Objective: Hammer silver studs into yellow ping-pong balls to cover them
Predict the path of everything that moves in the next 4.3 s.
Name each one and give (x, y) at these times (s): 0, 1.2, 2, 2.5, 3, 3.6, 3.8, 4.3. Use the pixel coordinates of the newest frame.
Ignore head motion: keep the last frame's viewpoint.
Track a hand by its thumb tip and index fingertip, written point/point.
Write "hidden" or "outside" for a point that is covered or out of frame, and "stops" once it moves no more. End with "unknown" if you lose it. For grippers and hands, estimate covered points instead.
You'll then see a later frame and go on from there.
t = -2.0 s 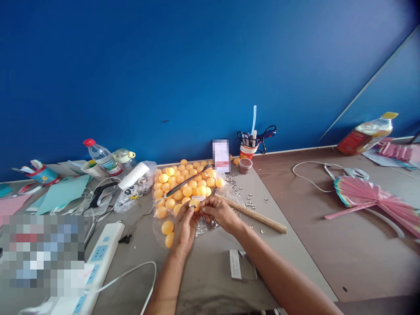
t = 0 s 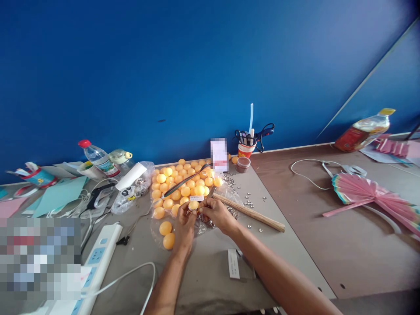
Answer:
right hand: (199, 211)/(201, 211) (201, 209)/(204, 208) (211, 209)/(209, 211) (208, 205)/(206, 209) (198, 209)/(201, 208) (196, 209)/(200, 209) (196, 208)/(200, 208) (198, 205)/(202, 209)

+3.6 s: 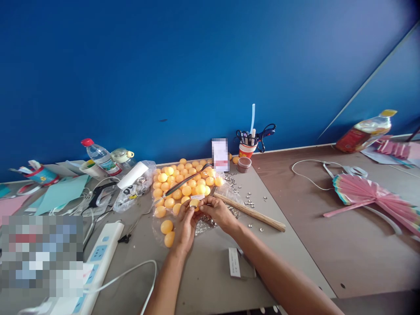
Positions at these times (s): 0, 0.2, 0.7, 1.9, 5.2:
right hand: (198, 208)/(201, 208) (198, 207)/(201, 207) (199, 204)/(203, 208) (198, 208)/(202, 209) (217, 170)/(211, 167)

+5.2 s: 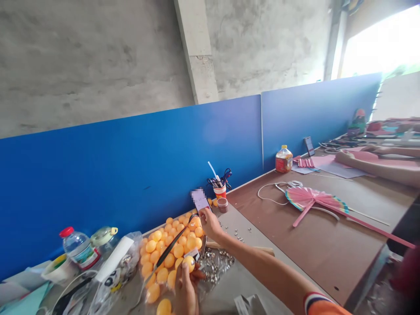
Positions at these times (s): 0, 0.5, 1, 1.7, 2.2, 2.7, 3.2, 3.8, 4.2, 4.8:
yellow ping-pong ball with silver studs: hidden (183, 264) (185, 264) (188, 264) (191, 261) (191, 260) (196, 259) stops
right hand: (204, 218)/(198, 217) (212, 255)/(210, 261) (210, 260)/(209, 263) (212, 269)/(211, 269) (207, 253)/(210, 254) (204, 261)/(204, 260) (200, 263)/(204, 267) stops

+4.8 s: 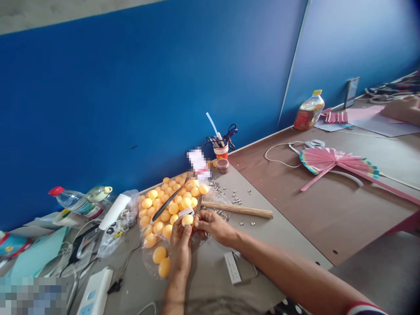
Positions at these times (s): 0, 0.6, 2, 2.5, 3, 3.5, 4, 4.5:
left hand: (191, 223)/(187, 217) (190, 224)/(186, 219) (182, 220)/(187, 218) (183, 220)/(186, 218) (181, 221)/(186, 219) (182, 221)/(185, 219) (183, 221)/(187, 218) (190, 222)/(193, 218)
right hand: (191, 224)/(197, 226) (190, 225)/(197, 227) (209, 220)/(207, 221) (206, 218)/(204, 220) (208, 212)/(208, 213) (205, 216)/(204, 219) (200, 213)/(202, 213) (194, 223)/(197, 222)

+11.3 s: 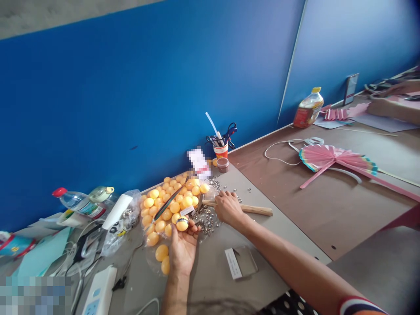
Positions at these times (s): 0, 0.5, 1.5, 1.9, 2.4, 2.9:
wooden-handled hammer: (235, 207) (235, 203) (221, 216) (220, 220) (221, 228) (221, 223)
left hand: (175, 219)/(186, 219) (174, 220)/(184, 219) (173, 219)/(184, 220) (173, 220)/(183, 222) (173, 221)/(182, 225) (173, 223)/(181, 226)
right hand: (218, 204)/(218, 205) (216, 199)/(216, 199) (204, 214)/(206, 217) (203, 218)/(205, 222) (202, 222)/(206, 227) (204, 218)/(206, 224)

